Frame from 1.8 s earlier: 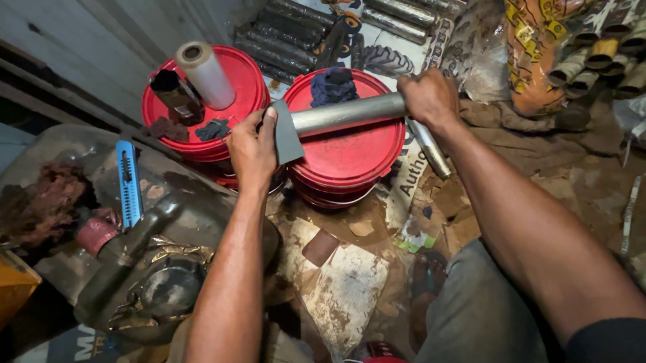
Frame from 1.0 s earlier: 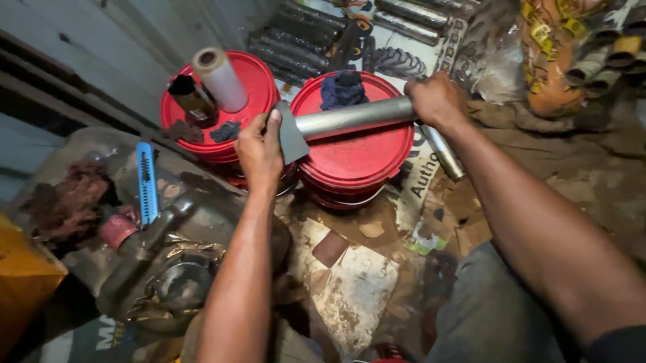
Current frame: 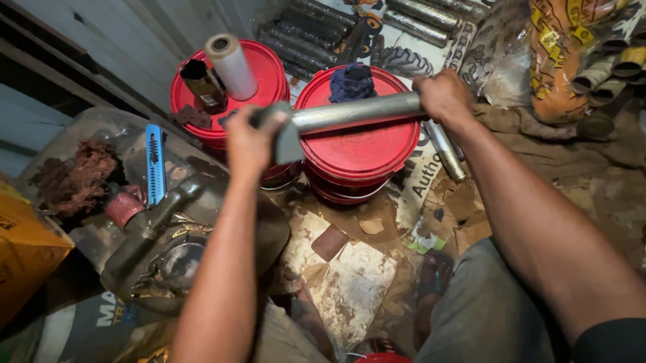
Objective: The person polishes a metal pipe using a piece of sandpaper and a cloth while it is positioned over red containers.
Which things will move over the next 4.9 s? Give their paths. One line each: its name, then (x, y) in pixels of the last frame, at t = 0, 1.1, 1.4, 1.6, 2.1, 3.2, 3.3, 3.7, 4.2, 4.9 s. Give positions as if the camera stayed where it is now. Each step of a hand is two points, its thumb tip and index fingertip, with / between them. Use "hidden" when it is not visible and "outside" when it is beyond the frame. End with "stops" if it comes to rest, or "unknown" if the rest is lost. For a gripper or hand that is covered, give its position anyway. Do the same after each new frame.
gray sandpaper sheet: (285, 137) (309, 133) (292, 137) (303, 140) (296, 138) (306, 136) (302, 139) (301, 134) stops
left hand: (279, 112)/(274, 109) (299, 109)/(283, 113) (285, 112)/(277, 129) (293, 114)/(282, 130) (289, 112)/(287, 125) (304, 116)/(283, 113) (301, 112)/(280, 113) (288, 107)/(283, 112) (283, 104)/(280, 109) (282, 100)/(280, 111)
right hand: (418, 80)/(430, 94) (417, 81)/(425, 95) (416, 80)/(424, 95) (416, 80)/(424, 95) (418, 79)/(425, 93) (418, 79)/(427, 91) (418, 79)/(428, 91) (419, 70)/(422, 78) (538, 20)/(470, 16) (421, 77)/(430, 91)

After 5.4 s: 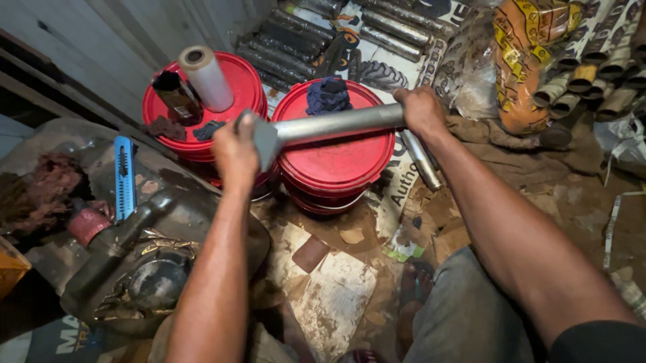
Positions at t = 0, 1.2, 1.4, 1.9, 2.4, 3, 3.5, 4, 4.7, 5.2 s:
silver metal pipe: (338, 123) (339, 122) (340, 120) (336, 121) (334, 121) (351, 120) (333, 122) (337, 108) (341, 118) (341, 122)
gray sandpaper sheet: (264, 141) (278, 146) (280, 147) (283, 154) (231, 130) (257, 103) (293, 101) (287, 120) (278, 146) (272, 151)
left hand: (251, 115)/(251, 122) (272, 124)/(262, 123) (274, 124)/(264, 132) (283, 132)/(264, 129) (204, 103)/(217, 115) (242, 96)/(234, 106) (259, 98)/(243, 92) (263, 128)/(256, 104) (265, 136)/(259, 109) (267, 140)/(265, 107)
right hand: (399, 92)/(409, 99) (399, 92)/(409, 102) (402, 92)/(411, 101) (399, 92)/(405, 105) (398, 96)/(396, 97) (361, 90)/(380, 50) (316, 130)/(296, 90) (308, 143)/(281, 116) (295, 145)/(259, 115) (284, 158)/(266, 118)

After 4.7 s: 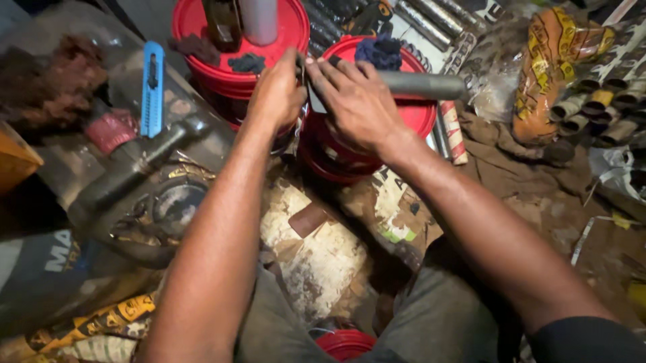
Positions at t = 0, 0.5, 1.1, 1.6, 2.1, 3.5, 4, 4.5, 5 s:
gray sandpaper sheet: (317, 99) (311, 103) (314, 103) (313, 107) (321, 82) hidden (315, 105) (318, 101) (320, 97)
left hand: (300, 88)/(299, 58) (301, 93)/(305, 57) (301, 88)/(307, 64) (301, 89)/(309, 65) (305, 90)/(309, 69) (304, 94)/(308, 63) stops
right hand: (334, 101)/(306, 61) (322, 112)/(313, 65) (320, 117)/(312, 68) (321, 105)/(316, 58) (329, 106)/(316, 64) (325, 107)/(306, 63) (319, 117)/(311, 63) (325, 98)/(320, 66) (329, 110)/(318, 65)

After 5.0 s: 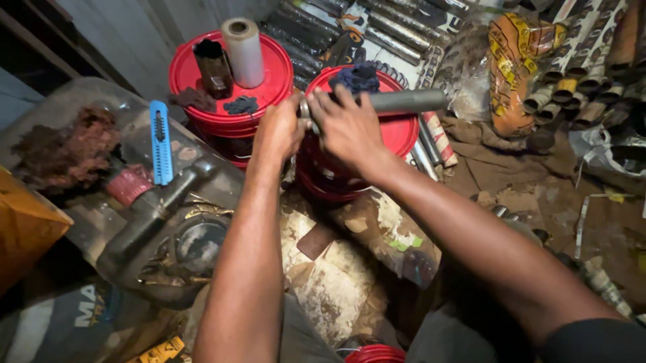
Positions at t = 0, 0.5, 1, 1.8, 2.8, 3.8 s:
silver metal pipe: (376, 104) (377, 106) (362, 107) (372, 108) (360, 107) (364, 103)
gray sandpaper sheet: (316, 124) (309, 140) (394, 101) (430, 85) stops
dark blue cloth: (354, 80) (354, 80) (354, 80) (354, 80) (369, 78) (267, 116)
left hand: (303, 126)/(302, 95) (297, 126)/(303, 90) (312, 124)/(301, 89) (335, 118)/(298, 99) (358, 61)/(358, 59) (253, 99)/(250, 89)
right hand: (326, 134)/(311, 96) (319, 130)/(311, 96) (401, 100)/(383, 66) (435, 86)/(431, 84) (427, 83)/(427, 89) (430, 85)/(426, 83)

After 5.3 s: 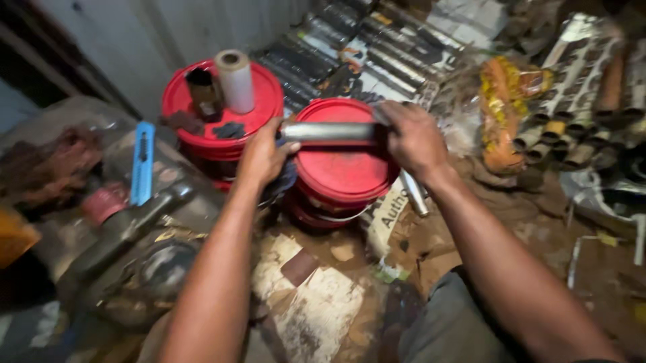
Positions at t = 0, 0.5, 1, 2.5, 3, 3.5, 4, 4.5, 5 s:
silver metal pipe: (351, 133) (362, 131) (363, 131) (367, 130) (367, 133) (365, 135) (368, 133) stops
gray sandpaper sheet: (382, 119) (323, 131) hidden (346, 117) (352, 130) (326, 135) (313, 143) (302, 136) (302, 138)
dark blue cloth: (283, 177) (292, 179) stops
left hand: (299, 145)/(286, 116) (305, 150)/(293, 121) (306, 148)/(296, 120) (300, 150)/(293, 118) (310, 150)/(298, 119) (311, 153)/(297, 120) (307, 153)/(296, 120) (301, 154)/(298, 112) (304, 152)/(301, 119)
right hand: (400, 132)/(387, 104) (330, 133)/(323, 123) (322, 157)/(304, 118) (317, 141)/(309, 121) (358, 133)/(349, 113) (337, 154)/(322, 121) (313, 147)/(305, 125) (302, 138)/(303, 126) (306, 134)/(304, 123)

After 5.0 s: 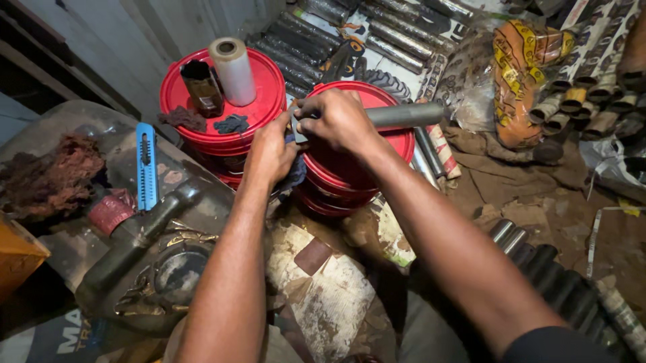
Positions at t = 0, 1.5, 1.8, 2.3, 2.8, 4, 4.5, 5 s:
gray sandpaper sheet: (298, 127) (312, 117) (324, 110) (314, 115) (328, 119) (334, 116) (332, 112) (318, 118)
right hand: (302, 123)/(299, 111) (309, 115)/(312, 107) (317, 118)/(316, 108) (303, 119)/(305, 104) (326, 120)/(322, 112) (326, 119)/(327, 108) (327, 123)/(326, 111) (315, 125)/(313, 111)

